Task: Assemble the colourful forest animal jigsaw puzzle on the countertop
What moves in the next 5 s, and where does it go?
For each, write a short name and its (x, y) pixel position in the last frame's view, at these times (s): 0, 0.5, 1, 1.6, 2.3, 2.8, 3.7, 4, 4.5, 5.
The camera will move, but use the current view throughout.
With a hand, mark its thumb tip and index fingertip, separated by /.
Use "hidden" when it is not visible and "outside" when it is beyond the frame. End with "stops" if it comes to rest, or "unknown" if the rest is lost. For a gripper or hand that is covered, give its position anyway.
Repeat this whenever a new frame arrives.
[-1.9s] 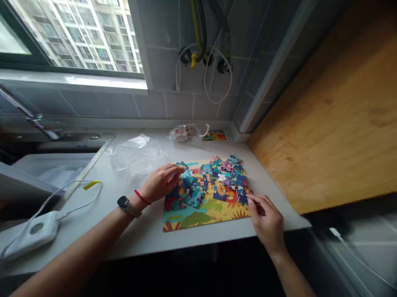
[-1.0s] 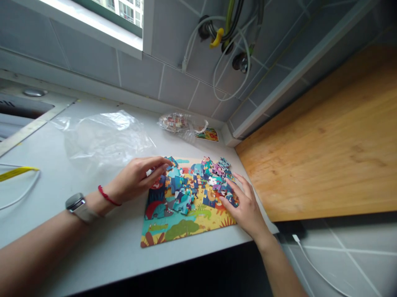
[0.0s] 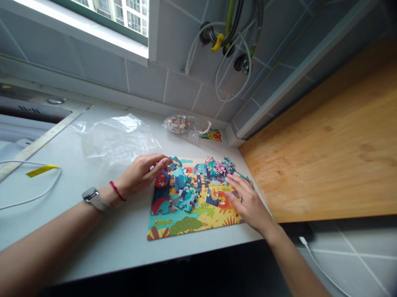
dark blue puzzle piece: hidden hidden hidden hidden hidden (193, 178) (184, 183) (190, 185) (195, 162) (196, 159)
left hand: (168, 162)/(170, 167) (170, 164)/(170, 170) (171, 164)/(172, 169) (171, 165)/(173, 170) (171, 169)/(172, 170) (171, 168)/(173, 169) (170, 168)/(172, 169) (170, 165)/(172, 163) (171, 177)/(178, 167) (168, 172)/(177, 155)
right hand: (227, 192)/(224, 179) (188, 207)/(185, 190) (212, 191)/(210, 179) (204, 215)/(198, 198) (188, 210)/(183, 187) (193, 186)/(193, 173) (183, 192)/(182, 177) (188, 190)/(186, 175) (196, 161)/(200, 158) (200, 157)/(199, 154)

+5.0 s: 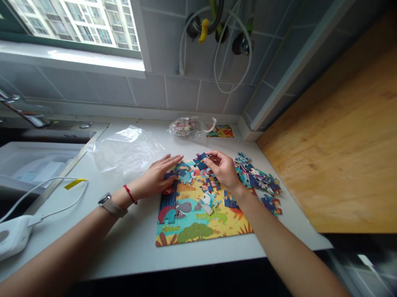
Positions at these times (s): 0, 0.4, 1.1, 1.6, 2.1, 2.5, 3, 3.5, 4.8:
left hand: (176, 176)/(183, 159) (180, 176)/(187, 157) (187, 168)/(187, 159) (190, 169)/(187, 162) (189, 167)/(184, 160) (189, 167)/(184, 161) (190, 167)/(185, 161) (191, 168)/(185, 163) (185, 164)/(180, 160)
right hand: (203, 159)/(205, 155) (206, 157)/(207, 150) (201, 162)/(203, 160) (199, 166)/(200, 164) (203, 161)/(203, 149) (201, 163)/(207, 160) (200, 163)/(208, 161) (200, 164)/(209, 160) (201, 163)/(203, 158)

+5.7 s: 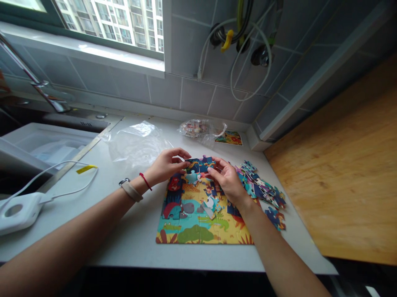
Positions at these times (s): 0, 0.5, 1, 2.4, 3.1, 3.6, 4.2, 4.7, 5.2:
teal and navy puzzle piece: (194, 166) (191, 166) (194, 172) (194, 174) (195, 175) hidden hidden hidden hidden
dark blue puzzle piece: (207, 165) (205, 170) (205, 172) (205, 175) (206, 174) (214, 166) (211, 165) (212, 168) (215, 170)
left hand: (193, 166)/(188, 161) (192, 165)/(189, 160) (196, 170)/(192, 166) (197, 172)/(194, 169) (199, 175)/(195, 172) (193, 180)/(198, 166) (190, 182)/(202, 180) (198, 195)/(205, 188) (196, 195)/(199, 181)
right hand: (206, 168)/(209, 159) (209, 167)/(210, 155) (206, 167)/(208, 165) (207, 167)/(207, 165) (203, 175)/(203, 168) (217, 164)/(219, 161) (210, 163)/(212, 158) (206, 166)/(208, 159) (213, 171)/(210, 166)

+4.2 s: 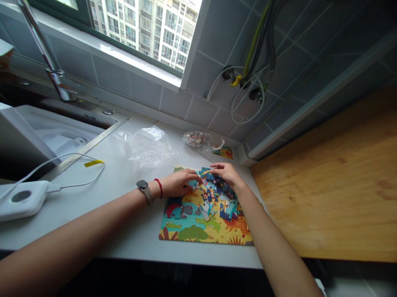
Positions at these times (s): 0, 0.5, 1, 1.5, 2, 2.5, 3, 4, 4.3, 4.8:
white and pale blue puzzle piece: (206, 211) (206, 211) (206, 211) (206, 210) (207, 218) (205, 225) (208, 227) stops
light blue puzzle piece: hidden hidden hidden hidden hidden (199, 203) (198, 207) (199, 211) (200, 210) (195, 207)
left hand: (190, 187)/(201, 186) (197, 198)/(204, 193) (194, 199)/(198, 187) (192, 197)/(199, 194) (187, 194)/(202, 202) (193, 193)/(201, 196) (193, 211)/(203, 204) (196, 220)/(206, 211) (198, 219)/(203, 215) (200, 197)/(205, 201)
right hand: (208, 171)/(209, 167) (205, 174)/(205, 168) (210, 179)/(208, 174) (209, 218)/(206, 205) (208, 233)/(203, 222) (213, 238)/(204, 229) (211, 234)/(209, 224) (234, 225)/(234, 212) (234, 219)/(234, 204) (242, 219)/(236, 217)

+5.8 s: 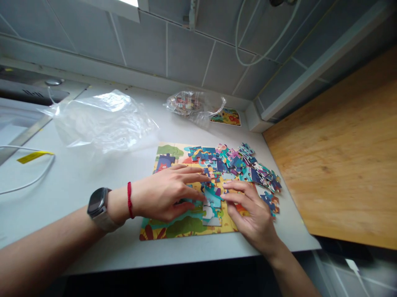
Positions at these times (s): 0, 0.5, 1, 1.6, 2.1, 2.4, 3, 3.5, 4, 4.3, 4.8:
light blue puzzle piece: hidden hidden hidden (188, 197) (192, 203) (193, 204) (192, 197) (193, 194) (194, 193) (196, 196) (200, 190)
left hand: (193, 206)/(207, 204) (199, 206)/(207, 204) (196, 204)/(202, 196) (178, 205)/(191, 190) (189, 204)/(196, 201) (192, 205)/(194, 201) (192, 196)/(194, 192) (193, 191)/(195, 188) (196, 196)/(195, 186) (197, 186)/(193, 188) (191, 168)/(188, 170)
right hand: (230, 201)/(220, 199) (218, 227)/(208, 214) (218, 226)/(209, 211) (218, 232)/(211, 222) (215, 234)/(210, 223) (215, 234)/(209, 221) (217, 232)/(209, 221) (217, 234)/(208, 223) (216, 233)/(207, 222) (216, 234)/(208, 223) (218, 229)/(211, 220)

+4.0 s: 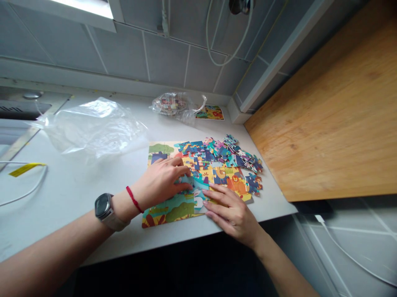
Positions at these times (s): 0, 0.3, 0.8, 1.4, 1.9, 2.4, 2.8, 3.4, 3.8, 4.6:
navy and white patterned puzzle piece: hidden hidden hidden hidden hidden hidden (246, 161) (246, 159) (259, 164) (194, 191)
left hand: (190, 185)/(187, 177) (189, 176)/(186, 178) (181, 159)/(179, 163) (179, 157)/(178, 160) (180, 160)/(179, 162) (182, 161)/(181, 164) (182, 162)/(181, 164) (183, 163)/(181, 165) (182, 163)/(181, 165) (183, 201)/(193, 178)
right hand: (210, 212)/(200, 204) (210, 212)/(201, 204) (211, 208)/(204, 202) (226, 200)/(236, 222) (242, 158)/(246, 150) (250, 164)/(237, 159) (237, 163)/(241, 150) (241, 159)/(240, 154) (253, 161)/(251, 162) (197, 201)/(195, 200)

